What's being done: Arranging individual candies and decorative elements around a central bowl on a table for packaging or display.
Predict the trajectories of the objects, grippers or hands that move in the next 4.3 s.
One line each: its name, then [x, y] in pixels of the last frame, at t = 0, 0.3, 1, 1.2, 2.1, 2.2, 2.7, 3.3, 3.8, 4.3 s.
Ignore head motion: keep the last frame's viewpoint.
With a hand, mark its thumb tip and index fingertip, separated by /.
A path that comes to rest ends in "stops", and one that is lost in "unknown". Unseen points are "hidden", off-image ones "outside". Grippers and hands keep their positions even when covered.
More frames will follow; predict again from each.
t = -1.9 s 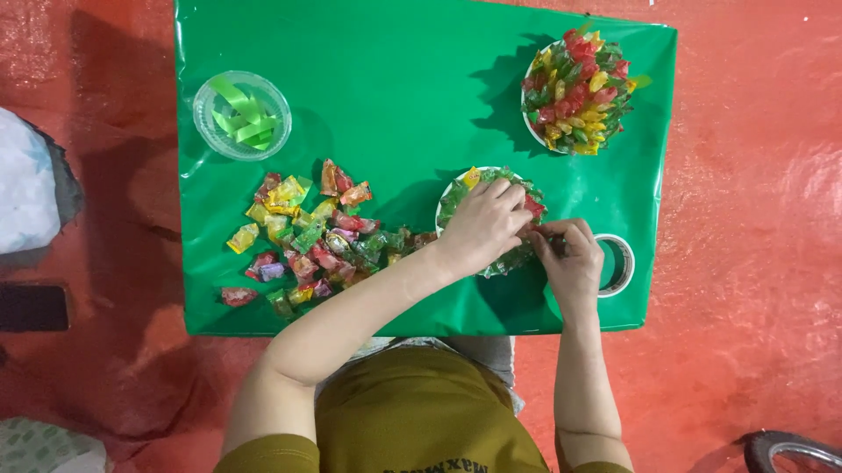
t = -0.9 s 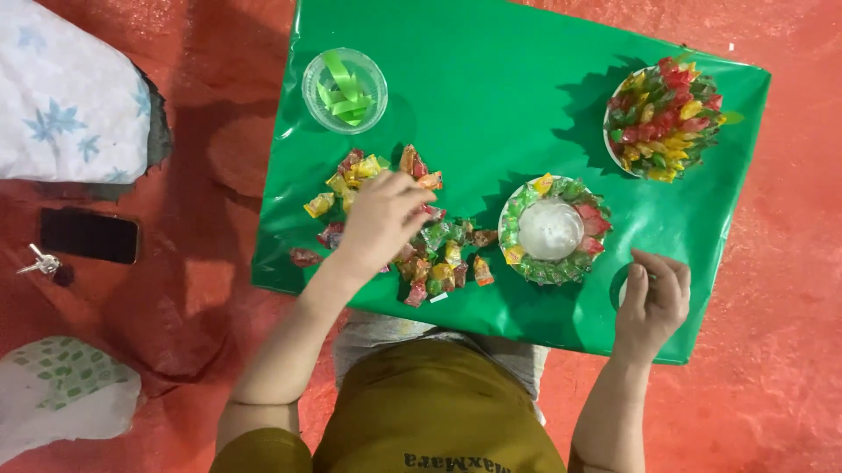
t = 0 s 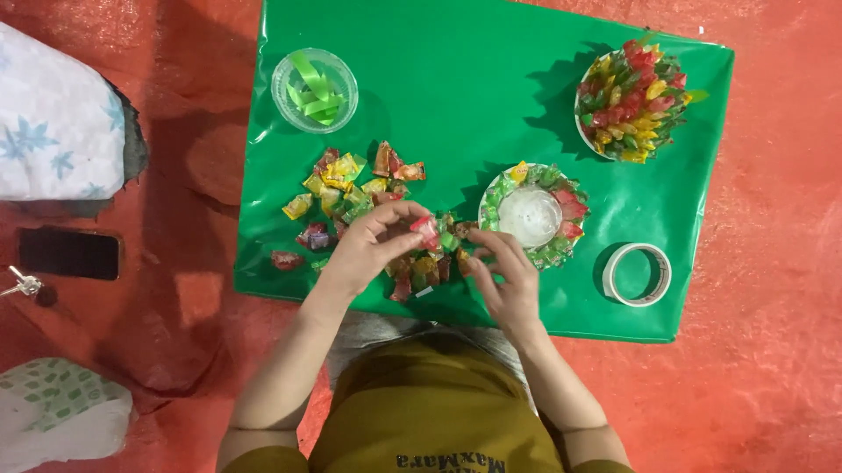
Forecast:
red wrapped candy: [425, 231] [402, 225] [354, 204] [408, 235] [478, 269] [477, 276] [506, 298] [582, 266] [563, 246] [561, 242]
small green ribbon strip: [449, 242] [447, 245] [373, 199] [382, 199] stops
left hand: [423, 244]/[430, 217] [402, 231]/[402, 206] [340, 198]/[341, 201] [395, 226]/[391, 227] [478, 274]/[462, 269] [480, 282]/[464, 274] [496, 309]/[507, 299] [555, 230]/[559, 225] [569, 224]/[562, 219] [573, 230]/[564, 222]
right hand: [472, 256]/[473, 233] [458, 251]/[453, 243] [381, 207]/[368, 196] [422, 238]/[420, 226] [502, 269]/[487, 271] [490, 276]/[487, 276] [518, 309]/[514, 285] [576, 273]/[596, 262] [553, 251]/[572, 241] [550, 241]/[563, 237]

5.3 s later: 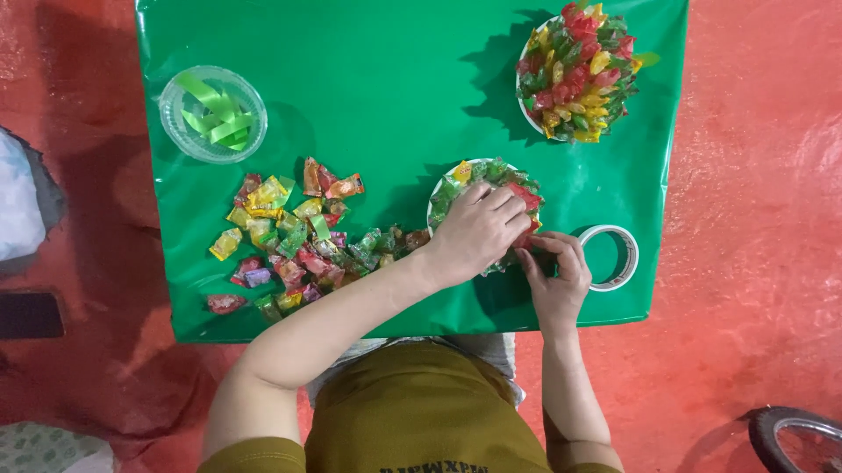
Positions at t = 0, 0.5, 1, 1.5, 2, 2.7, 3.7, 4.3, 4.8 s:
left hand: [519, 235]/[521, 219] [513, 241]/[518, 226] [460, 232]/[469, 216] [507, 224]/[516, 209] [502, 227]/[509, 211] [494, 221]/[518, 206] [486, 218]/[521, 195] [281, 204]/[279, 184] [274, 236]/[272, 229]
right hand: [518, 248]/[534, 239] [515, 253]/[533, 238] [525, 255]/[545, 234] [554, 217]/[545, 203] [556, 213]/[549, 196] [554, 213]/[547, 195] [564, 218]/[561, 196] [575, 268]/[578, 249] [529, 299]/[526, 287]

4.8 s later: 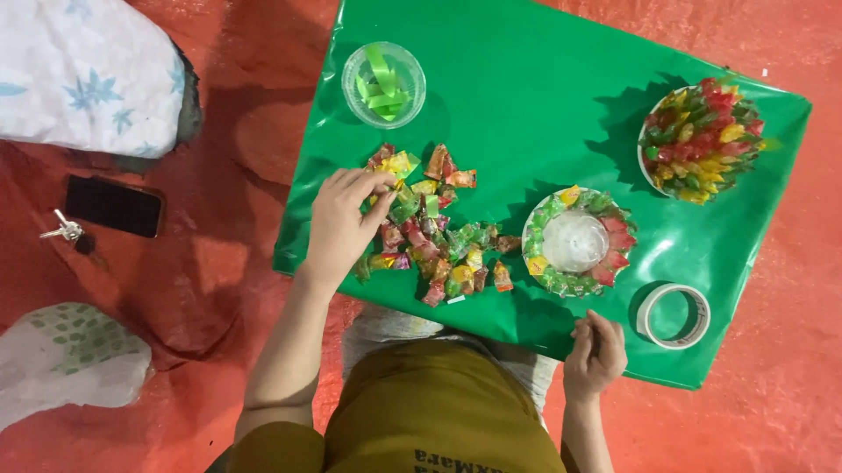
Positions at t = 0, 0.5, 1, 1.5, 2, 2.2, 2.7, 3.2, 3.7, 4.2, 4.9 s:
red wrapped candy: hidden hidden [441, 249] [466, 272] [475, 264] [503, 276] [497, 297] [517, 325] [582, 282] hidden hidden
yellow wrapped candy: hidden hidden hidden hidden [449, 266] [412, 208] [415, 133] stops
left hand: [392, 193]/[395, 186] [399, 243]/[419, 223] [436, 260]/[436, 237] [428, 248]/[440, 262] [455, 282]/[456, 285] [442, 246]/[435, 247] [493, 297]/[491, 296] [532, 338]/[543, 317] [583, 289]/[592, 277] [581, 284]/[585, 270] [589, 280]/[588, 268]
right hand: [588, 325]/[588, 314] [575, 322]/[573, 315] [544, 323]/[547, 321] [458, 281]/[468, 263] [467, 268]/[475, 246] [491, 282]/[504, 261] [505, 302]/[503, 296] [526, 317]/[518, 321] [581, 320]/[581, 310] [597, 291]/[598, 276] [598, 293]/[602, 281]

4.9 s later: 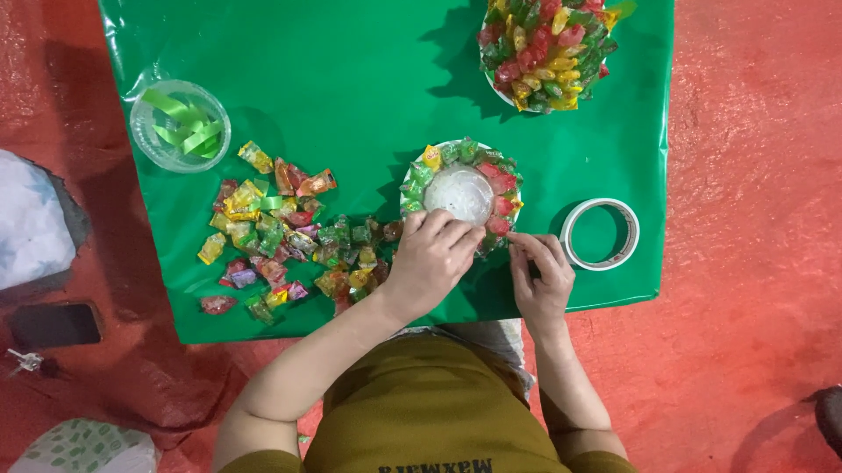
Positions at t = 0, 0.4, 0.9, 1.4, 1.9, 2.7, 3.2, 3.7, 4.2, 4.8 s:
red wrapped candy: hidden hidden [490, 244] [542, 271] [501, 295] [446, 304] [476, 248] stops
left hand: [482, 244]/[480, 231] [485, 242]/[489, 233] [485, 242]/[480, 240] [473, 252]/[482, 236] [471, 316]/[473, 286] [436, 312]/[434, 303] [438, 241]/[447, 238] [464, 256]/[457, 253] [452, 246]/[452, 249] [466, 266]/[464, 243]
right hand: [514, 245]/[509, 233] [516, 245]/[508, 233] [516, 245]/[509, 232] [563, 254]/[548, 239] [508, 304]/[515, 253] [457, 309]/[455, 308] [496, 243]/[490, 237] [494, 245]/[493, 238] [496, 247]/[493, 237] [512, 251]/[506, 242]

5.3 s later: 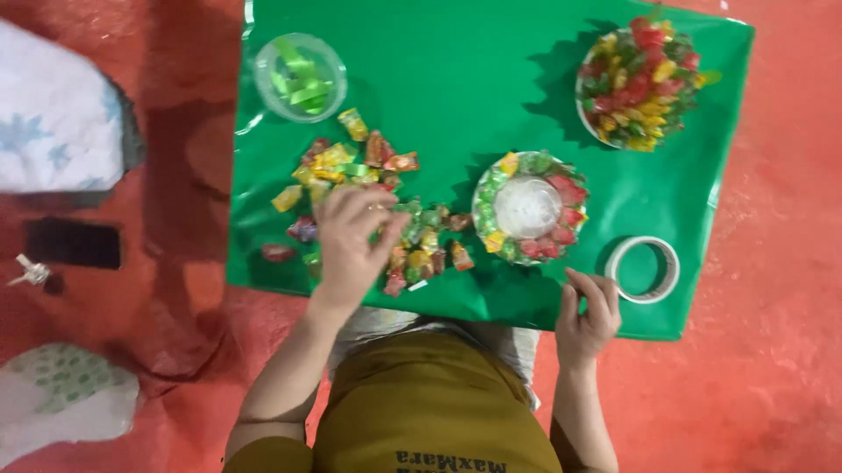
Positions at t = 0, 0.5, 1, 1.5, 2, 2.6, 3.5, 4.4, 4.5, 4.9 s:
red wrapped candy: hidden [338, 235] [335, 241] [373, 209] [406, 254] [424, 273] [546, 224] [559, 213] [561, 211] [561, 206]
left hand: [408, 213]/[394, 224] [329, 213]/[315, 189] [342, 229]/[335, 211] [370, 229]/[363, 208] [400, 250]/[400, 245] [432, 284]/[438, 260] [513, 237]/[514, 237] [517, 250]/[518, 238] [517, 243]/[520, 235] [522, 246]/[522, 238]
right hand: [571, 279]/[568, 269] [468, 300]/[462, 296] [413, 229]/[410, 215] [400, 212]/[402, 207] [445, 252]/[430, 246] [443, 275]/[443, 272] [532, 247]/[533, 245] [529, 247]/[533, 248] [530, 247]/[532, 243] [532, 251]/[537, 241]

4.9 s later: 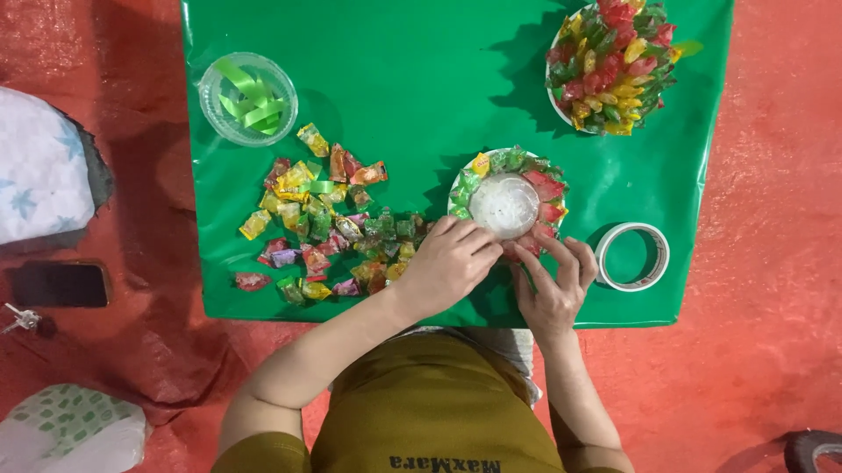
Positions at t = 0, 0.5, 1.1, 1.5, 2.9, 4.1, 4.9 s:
candy-ringed plate with clear center cup: [505, 206] [505, 206] [504, 209] [504, 205] [509, 199] [512, 193] [517, 194]
red wrapped candy: [509, 250] [451, 282] [451, 282] [451, 282] [451, 282] [451, 282] hidden
left hand: [500, 256]/[499, 247] [426, 245]/[431, 229] [472, 182]/[463, 140] [462, 220]/[437, 165] [453, 237]/[431, 179] [523, 200]/[540, 192] [571, 167]/[559, 184]
right hand: [514, 256]/[516, 246] [533, 265]/[541, 251] [584, 256]/[597, 217] [584, 192]/[587, 158] [552, 213]/[607, 168] [561, 200]/[581, 186] [556, 198]/[592, 171]

